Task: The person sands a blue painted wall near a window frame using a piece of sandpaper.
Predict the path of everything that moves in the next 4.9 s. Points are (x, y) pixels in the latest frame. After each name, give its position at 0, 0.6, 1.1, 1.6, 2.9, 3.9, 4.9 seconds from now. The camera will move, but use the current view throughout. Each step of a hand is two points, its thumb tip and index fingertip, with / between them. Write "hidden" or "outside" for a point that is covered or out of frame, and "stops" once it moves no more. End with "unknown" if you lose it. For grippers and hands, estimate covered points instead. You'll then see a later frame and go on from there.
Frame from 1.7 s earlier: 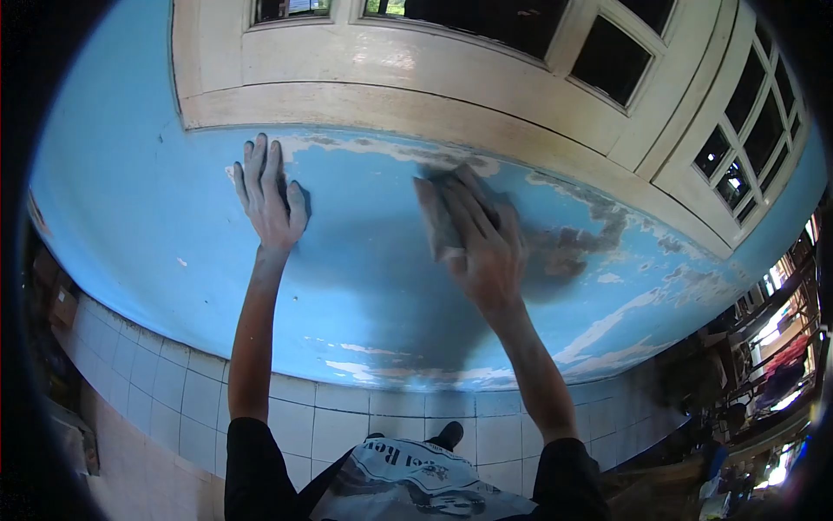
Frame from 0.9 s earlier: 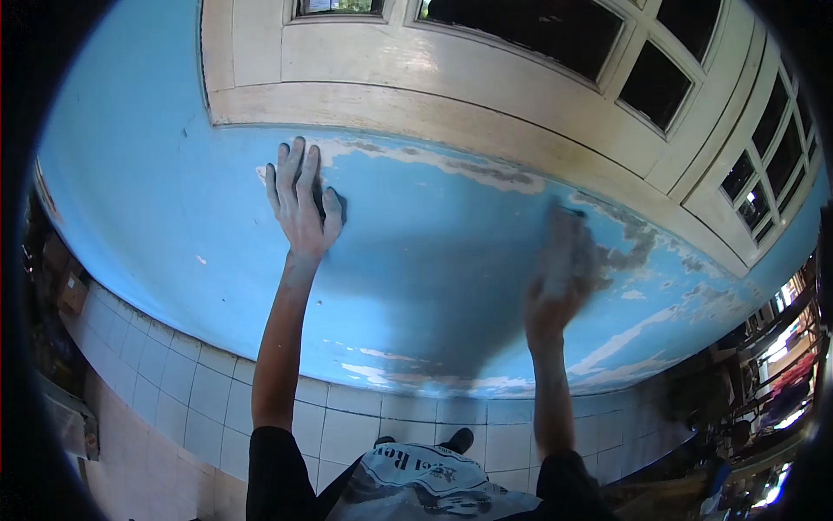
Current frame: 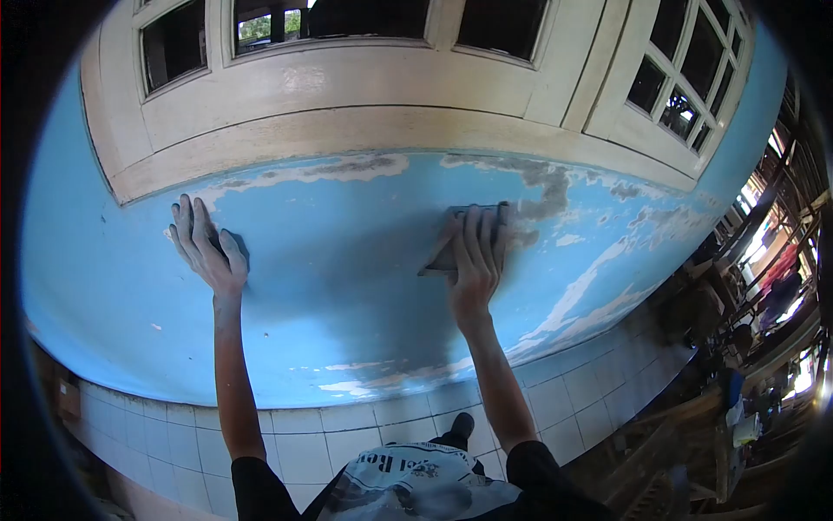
gray sandpaper sheet: (466, 240) (507, 230) (489, 217) (526, 217) (419, 226) (426, 213) (460, 226)
left hand: (220, 230)/(193, 198) (298, 180)/(312, 155) (379, 108)/(411, 73) (356, 112)/(405, 76) (377, 120)/(405, 113) (377, 133)/(402, 127) (342, 87)/(379, 58)
right hand: (462, 246)/(474, 215) (481, 238)/(496, 208) (465, 225)/(460, 198) (488, 220)/(492, 189) (388, 227)/(391, 207) (403, 213)/(411, 187) (396, 235)/(463, 198)

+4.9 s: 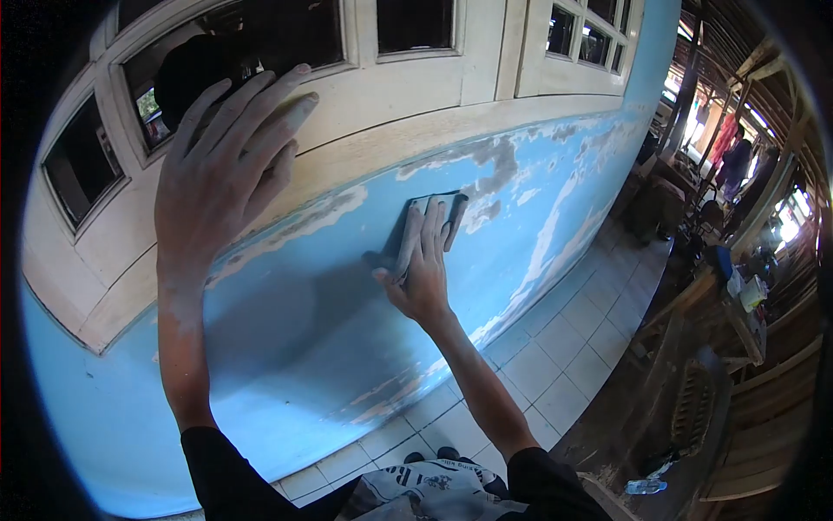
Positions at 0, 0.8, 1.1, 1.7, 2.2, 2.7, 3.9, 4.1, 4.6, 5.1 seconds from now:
gray sandpaper sheet: (431, 228) (461, 216) (453, 217) (476, 195) (433, 237) (473, 228) (562, 163) (557, 169) stops
left hand: (274, 141)/(304, 97) (276, 143)/(308, 106) (270, 144)/(305, 107) (286, 144)/(325, 101) (286, 153)/(330, 104) (315, 161)/(348, 119) (531, 112)/(543, 99) (524, 113)/(537, 103) (519, 114)/(530, 106) (520, 116)/(531, 108)
right hand: (374, 261)/(425, 201) (417, 231)/(448, 196) (419, 230)/(446, 195) (436, 191)/(470, 166) (393, 264)/(405, 225) (443, 250)/(455, 208) (539, 176)/(542, 150) (539, 180)/(541, 154) (543, 173)/(548, 146) (533, 181)/(546, 152)

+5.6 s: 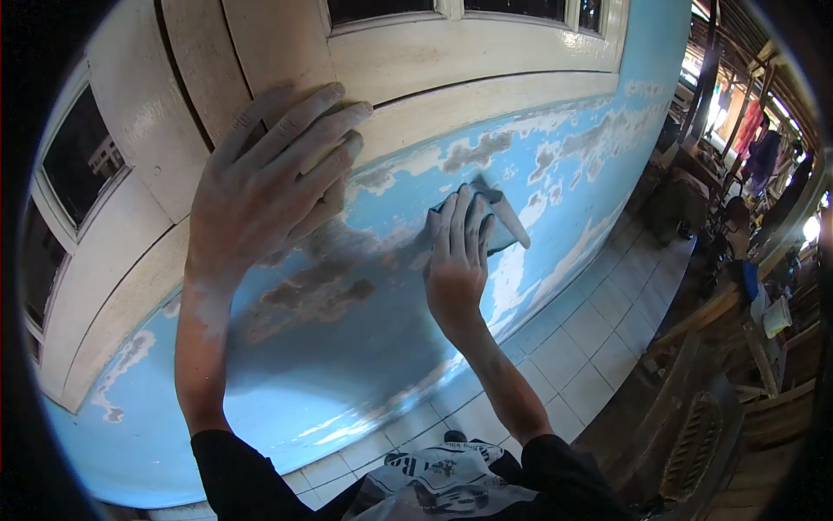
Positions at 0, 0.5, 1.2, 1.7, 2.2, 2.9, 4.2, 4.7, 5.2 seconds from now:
gray sandpaper sheet: (483, 221) (456, 220) (457, 209) (463, 225) (450, 223) (417, 233) (443, 216) (420, 217) (432, 206)
right hand: (441, 238)/(445, 196) (431, 245)/(428, 218) (424, 237)/(417, 203) (430, 250)/(427, 219) (429, 238)/(426, 213) (381, 263)/(369, 235) (423, 245)/(414, 225) (401, 255)/(386, 225) (423, 230)/(420, 203)

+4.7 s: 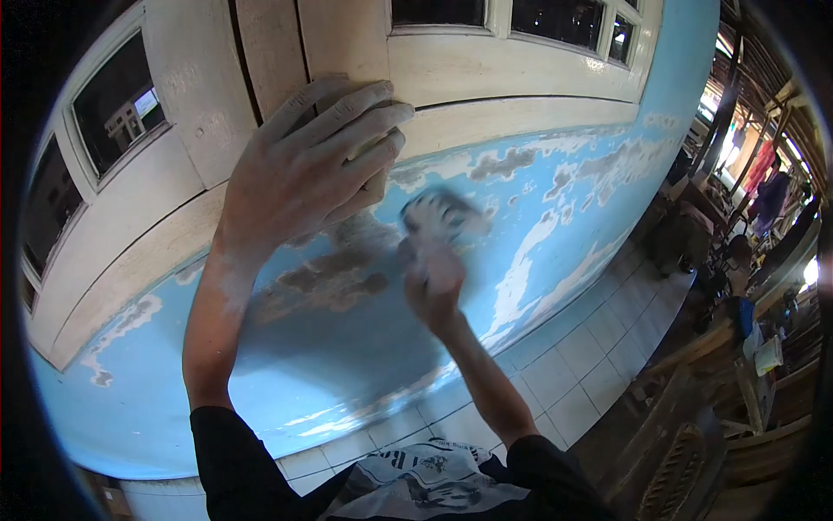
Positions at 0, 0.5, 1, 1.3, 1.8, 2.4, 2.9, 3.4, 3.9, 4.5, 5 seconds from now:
gray sandpaper sheet: (442, 219) (454, 211) (479, 224) (484, 232) (436, 260) (491, 233) (487, 228) (473, 231) (459, 248) (451, 255) (440, 273)
right hand: (419, 254)/(410, 223) (441, 233)/(443, 206) (424, 222)/(446, 177) (446, 216)/(461, 170) (396, 260)/(399, 210) (438, 234)/(444, 204) (444, 225)/(467, 192) (439, 221)/(452, 194) (426, 241)/(434, 211) (426, 237)/(437, 210) (412, 254)/(408, 230)

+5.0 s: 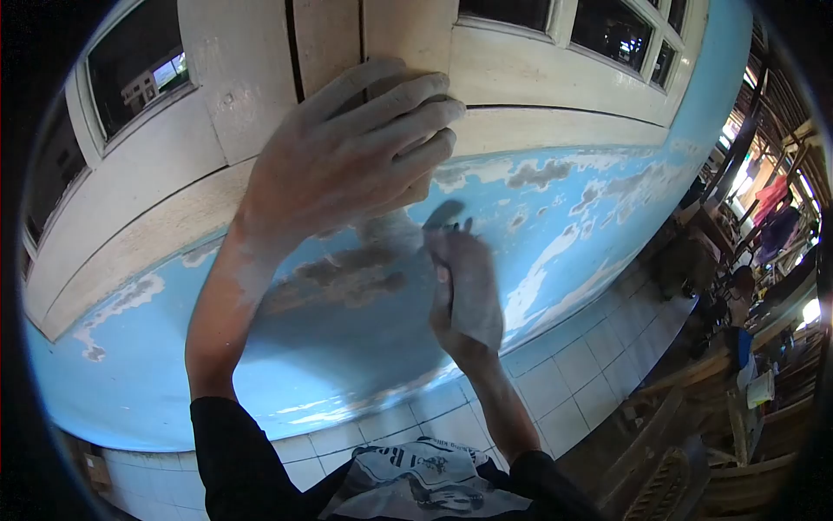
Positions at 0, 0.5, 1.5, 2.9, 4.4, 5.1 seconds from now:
gray sandpaper sheet: (469, 280) (453, 286) (536, 262) (536, 245) (495, 255) (533, 224)
right hand: (441, 257)/(439, 232) (442, 264)/(447, 237) (520, 248)/(526, 229) (522, 254)/(528, 226) (496, 259)/(493, 232) (505, 244)/(499, 215)

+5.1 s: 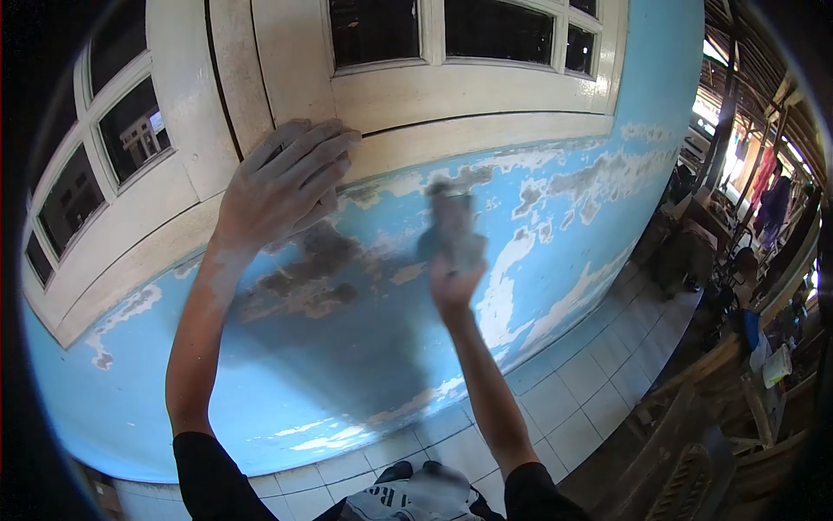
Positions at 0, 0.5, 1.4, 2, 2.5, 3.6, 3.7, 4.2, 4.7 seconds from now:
gray sandpaper sheet: (453, 227) (474, 219) (411, 257) (380, 289) (388, 297) (432, 305) (377, 324) (369, 312) (336, 311)
left hand: (322, 181)/(334, 163) (322, 183)/(332, 165) (325, 186)/(334, 163) (326, 190)/(332, 164) (205, 332)/(175, 314) (216, 331)/(180, 315) (215, 331)/(180, 315) (230, 327)/(181, 317) unknown
right hand: (428, 248)/(420, 222) (452, 234)/(451, 208) (393, 265)/(398, 227) (367, 290)/(369, 257) (376, 304)/(399, 269) (404, 306)/(409, 288) (384, 319)/(394, 294) (347, 328)/(351, 300) (305, 333)/(310, 299)

